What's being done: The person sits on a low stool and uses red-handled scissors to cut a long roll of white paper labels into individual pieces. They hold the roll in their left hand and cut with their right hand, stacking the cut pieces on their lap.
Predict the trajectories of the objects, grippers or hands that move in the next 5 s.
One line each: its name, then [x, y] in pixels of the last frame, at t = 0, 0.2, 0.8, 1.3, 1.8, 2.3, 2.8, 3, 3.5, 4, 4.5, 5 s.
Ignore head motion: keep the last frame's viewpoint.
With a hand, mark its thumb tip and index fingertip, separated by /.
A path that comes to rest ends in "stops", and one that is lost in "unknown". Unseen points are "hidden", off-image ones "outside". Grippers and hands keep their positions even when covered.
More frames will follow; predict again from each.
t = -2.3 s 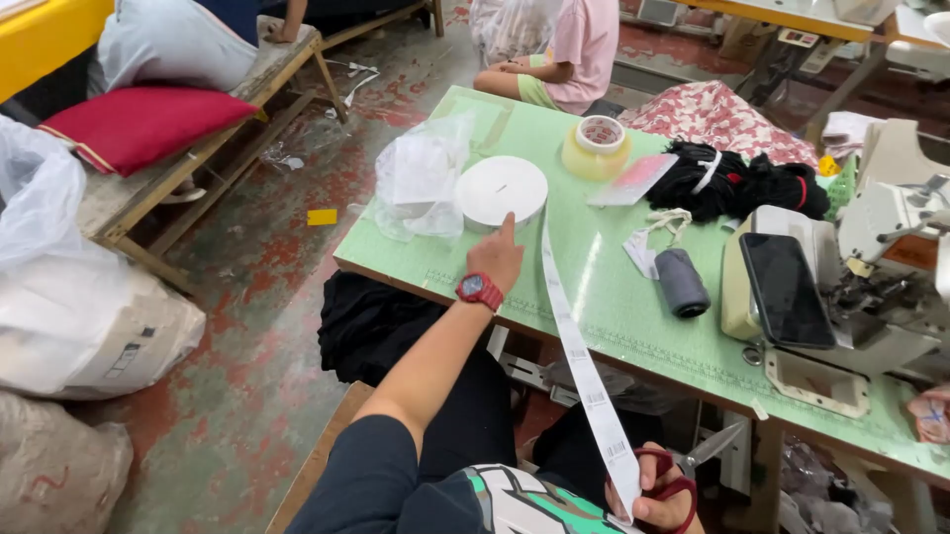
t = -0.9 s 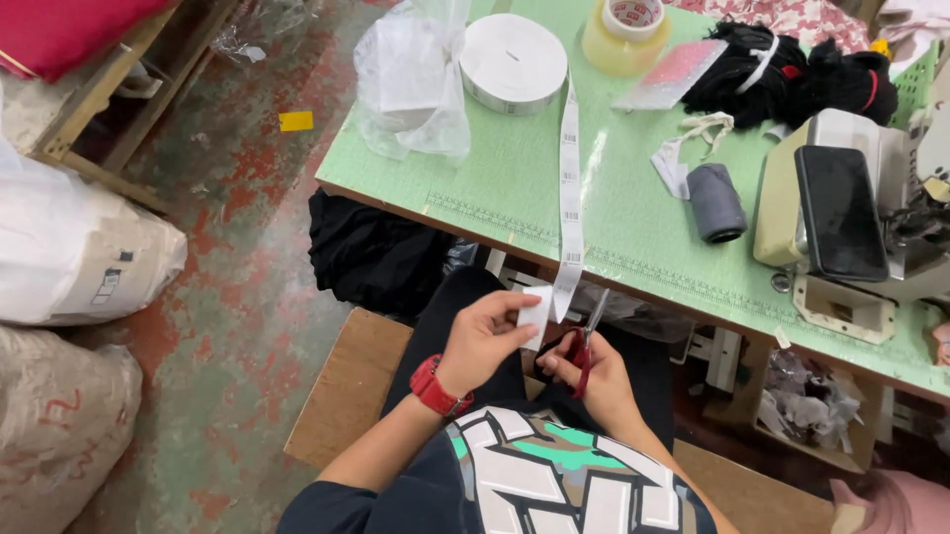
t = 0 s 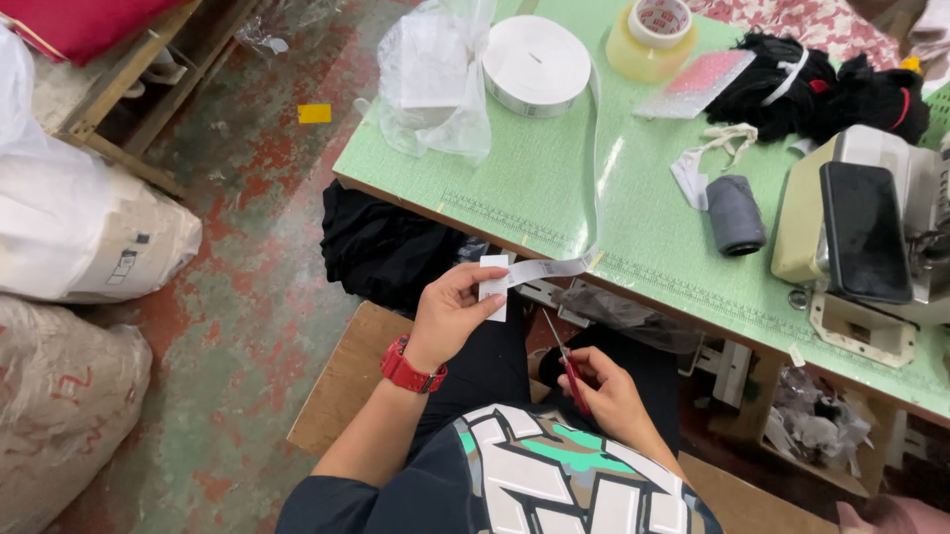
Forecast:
red-handled scissors: [568, 368] [575, 371] [586, 372] [581, 371] [600, 338] [611, 329] [599, 334] [598, 341] [605, 337] [601, 338] [594, 364] [594, 378]
long white label strip on a roll: [594, 230] [588, 230] [575, 262] [575, 262] [577, 242] [603, 219] [601, 227] [597, 234] [585, 251] [596, 225] [593, 244] [561, 273]
stack of cut white labels: [493, 288] [508, 297] [525, 347] [526, 349] [531, 345] [551, 344] [551, 350] [552, 357] [561, 343] [558, 341] [523, 343] [526, 362]
left hand: [502, 298]/[505, 274] [517, 314]/[517, 280] [526, 353]/[553, 306] [524, 357]/[554, 309] [530, 360]/[555, 305] [549, 351]/[566, 304] [559, 368]/[576, 323] [555, 347]/[572, 321] [553, 332]/[576, 295] [561, 340]/[569, 306] [527, 335]/[546, 293] [527, 354]/[559, 309]
right hand: [562, 377]/[561, 363] [565, 387]/[573, 370] [576, 389]/[574, 378] [568, 386]/[569, 373] [580, 359]/[576, 347] [565, 340]/[586, 327] [559, 345]/[578, 335] [556, 347]/[578, 336] [564, 342]/[585, 333] [561, 347]/[580, 336] [582, 384]/[578, 368] [587, 397]/[580, 384]

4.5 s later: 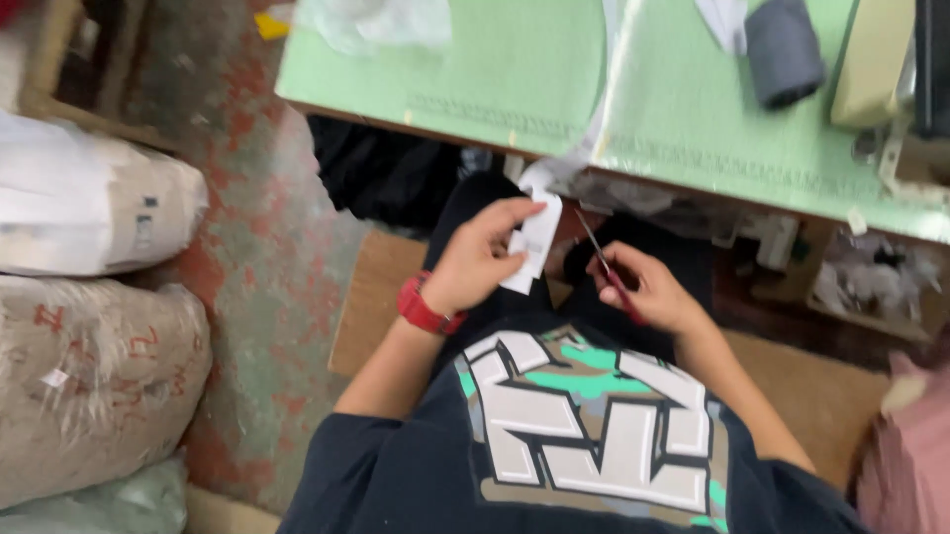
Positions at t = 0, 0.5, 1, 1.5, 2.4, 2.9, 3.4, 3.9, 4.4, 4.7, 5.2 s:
red-handled scissors: [609, 270] [609, 285] [607, 285] [610, 283] [606, 253] [620, 291] [606, 292] [626, 240] [609, 251] [593, 264] [599, 268]
long white label strip on a roll: [591, 133] [555, 176] [557, 175] [571, 175] [565, 174] [564, 179] [579, 180] [578, 176] [577, 177] [561, 179] [545, 177]
stack of cut white labels: [522, 264] [527, 285] [527, 285] [528, 286] [553, 270] [527, 291] [532, 294] [547, 285] [556, 281] [545, 290] [520, 281]
left hand: [527, 254]/[541, 203] [527, 276]/[557, 221] [526, 277]/[560, 226] [526, 277]/[559, 226] [549, 262]/[577, 230] [542, 272]/[561, 218] [541, 283]/[569, 232] [547, 285]/[575, 234] [555, 261]/[580, 232] [552, 260]/[569, 231] [521, 260]/[549, 212]
right hand: [596, 294]/[593, 275] [601, 309]/[595, 293] [594, 305]/[593, 290] [599, 309]/[600, 292] [563, 270]/[581, 254] [606, 312]/[607, 298] [593, 313]/[595, 295] [589, 266]/[598, 248] [568, 266]/[586, 252] [561, 281]/[574, 265] [583, 290]/[587, 272]

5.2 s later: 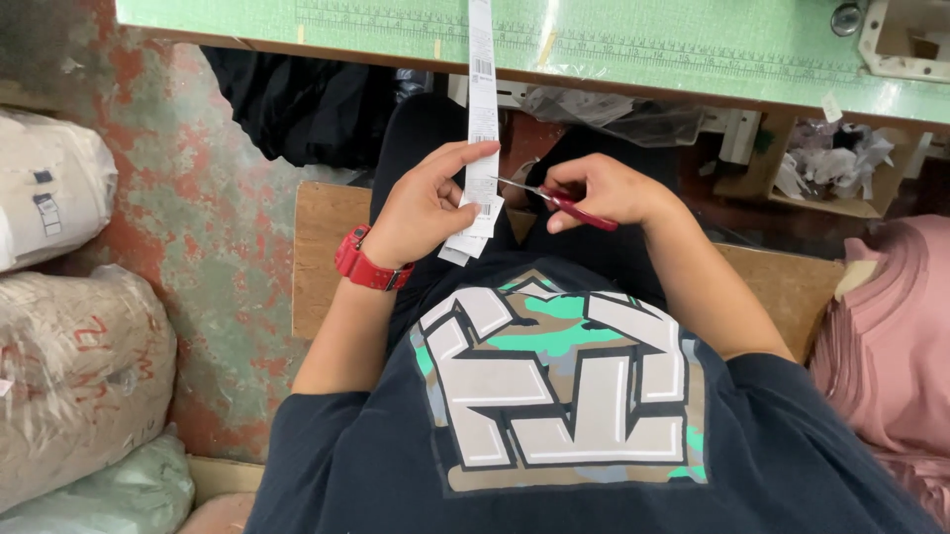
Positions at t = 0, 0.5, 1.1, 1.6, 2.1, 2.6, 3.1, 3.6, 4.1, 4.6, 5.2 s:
red-handled scissors: [558, 200] [537, 183] [548, 123] [549, 97] [559, 148] [549, 164] [554, 177] [557, 183] [543, 177] [535, 107] [539, 190]
long white label strip on a roll: [482, 104] [475, 91] [484, 2] outside [498, 28] [503, 94] [495, 93] [489, 90] [485, 81] [489, 75] [497, 90]
stack of cut white labels: [471, 233] [463, 230] [480, 212] [487, 208] [483, 201] [496, 217] [492, 215] [472, 213] [470, 208] [481, 206] [492, 217]
left hand: [468, 207]/[492, 146] [461, 211]/[488, 148] [478, 195]/[489, 127] [484, 196]/[503, 149] [479, 195]/[468, 127] [497, 199]/[494, 168] [499, 193]/[502, 166] [483, 194]/[491, 128] [477, 195]/[489, 127] [485, 196]/[493, 130] [501, 197]/[506, 160]
right hand: [543, 228]/[546, 206] [535, 216]/[539, 188] [501, 163]/[517, 134] [507, 118]/[523, 112] [509, 178]/[530, 157] [505, 189]/[527, 173] [534, 204]/[542, 188] [551, 211]/[550, 188] [540, 207]/[546, 182] [495, 145]/[510, 124] [517, 213]/[527, 193]

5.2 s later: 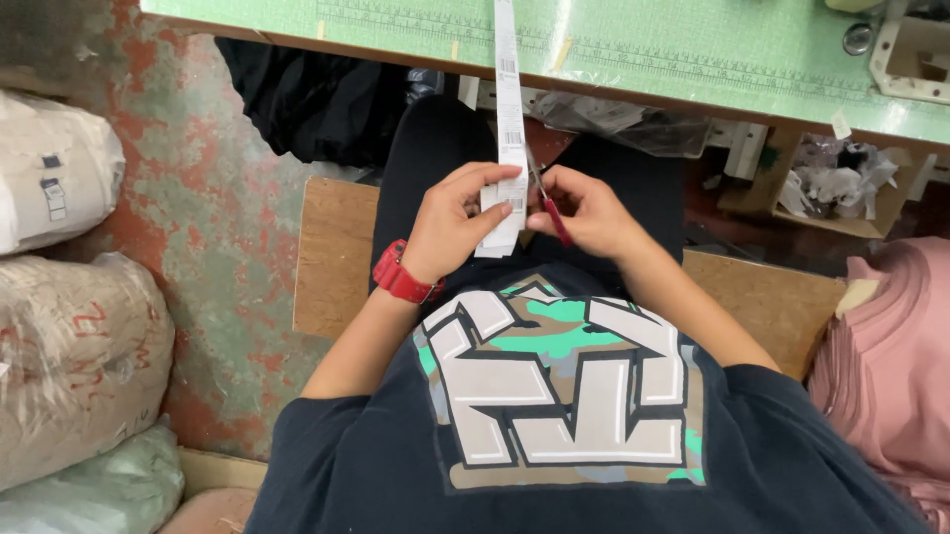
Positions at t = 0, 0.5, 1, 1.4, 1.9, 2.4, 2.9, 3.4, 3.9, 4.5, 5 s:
red-handled scissors: [546, 200] [562, 200] [565, 157] [569, 164] [567, 203] [559, 195] [565, 166] [564, 185] [578, 202] [552, 194] [561, 135]
stack of cut white labels: [499, 225] [483, 244] [486, 235] [491, 218] [496, 238] [487, 233] [488, 231] [505, 230] [494, 239] [488, 232] [500, 223]
left hand: [509, 206]/[515, 169] [491, 229]/[514, 165] [488, 229]/[509, 163] [497, 205]/[507, 151] [503, 219]/[517, 171] [484, 223]/[511, 160] [484, 226]/[511, 161] [499, 212]/[516, 161] [505, 212]/[515, 160] [492, 220]/[514, 162] [500, 211]/[521, 155]
right hand: [523, 222]/[533, 202] [557, 229]/[551, 200] [544, 201]/[544, 175] [523, 204]/[539, 177] [549, 229]/[559, 209] [553, 225]/[554, 198] [544, 204]/[552, 182] [523, 215]/[538, 194] [556, 226]/[569, 206] [549, 226]/[556, 196] [519, 174]/[533, 150]

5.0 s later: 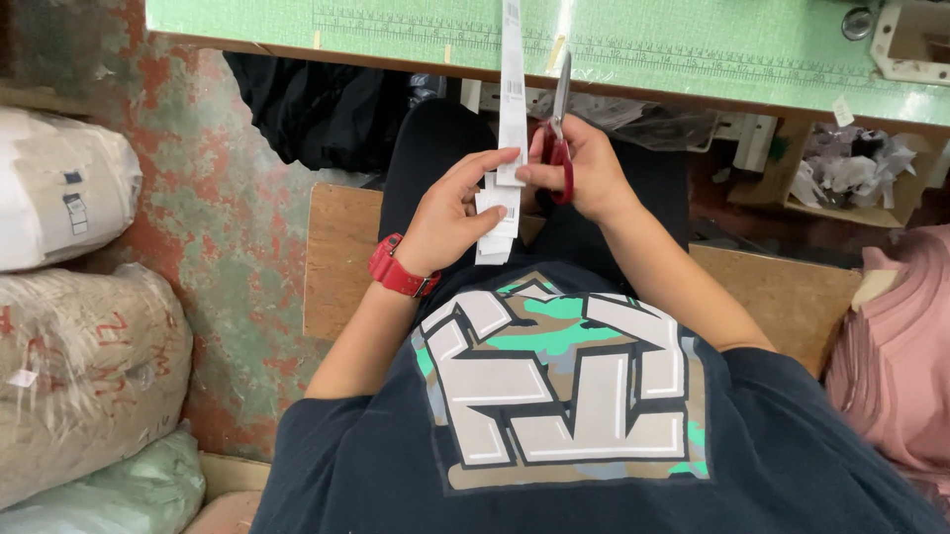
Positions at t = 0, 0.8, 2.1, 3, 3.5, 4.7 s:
red-handled scissors: [558, 133] [578, 208] [553, 218] [552, 200] [554, 146] [560, 201]
long white label strip on a roll: [512, 92] [505, 109] [525, 115] [509, 103] [512, 92] [504, 111]
stack of cut white labels: [497, 223] [487, 235] [508, 239] [488, 235] [496, 225] [484, 239]
left hand: [497, 210]/[516, 154] [496, 213]/[510, 162] [519, 222]/[528, 190] [493, 217]/[513, 163] [500, 210]/[517, 155] [497, 219]/[515, 165]
right hand: [517, 174]/[531, 149] [567, 238]/[579, 212] [523, 241]/[535, 220] [549, 232]/[558, 204] [515, 182]/[529, 155] [550, 232]/[562, 199]

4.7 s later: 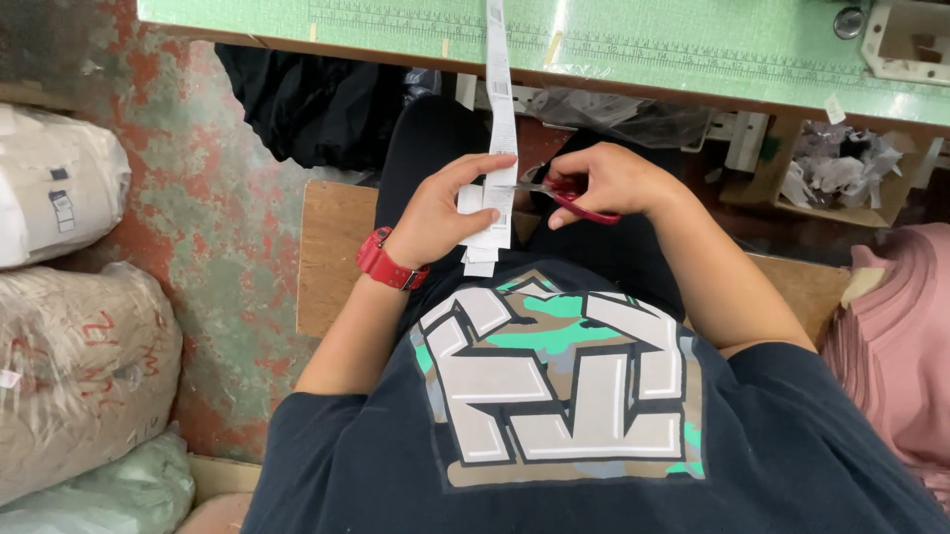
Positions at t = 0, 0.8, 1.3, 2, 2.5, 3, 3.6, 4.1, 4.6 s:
red-handled scissors: [557, 196] [559, 151] [557, 229] [552, 200] [566, 136] [557, 215] [559, 198] [566, 164] [561, 206]
long white label strip on a roll: [502, 104] [508, 99] [531, 126] [518, 112] [524, 98] [518, 115] [512, 111] [510, 99] [526, 122]
stack of cut white labels: [481, 233] [491, 219] [501, 240] [481, 235] [492, 219] [503, 240] [483, 231] [486, 226] [502, 231]
left hand: [494, 213]/[513, 158] [498, 202]/[515, 155] [517, 222]/[532, 193] [497, 220]/[518, 166] [503, 206]/[518, 152] [510, 207]/[533, 191] [503, 210]/[519, 158] [504, 212]/[516, 156] [523, 217]/[532, 172]
right hand: [547, 227]/[558, 194] [516, 187]/[531, 163] [527, 249]/[536, 228] [548, 229]/[556, 203] [520, 175]/[537, 151] [526, 236]/[536, 217] [550, 231]/[560, 200] [542, 202]/[549, 176] [524, 233]/[536, 210]

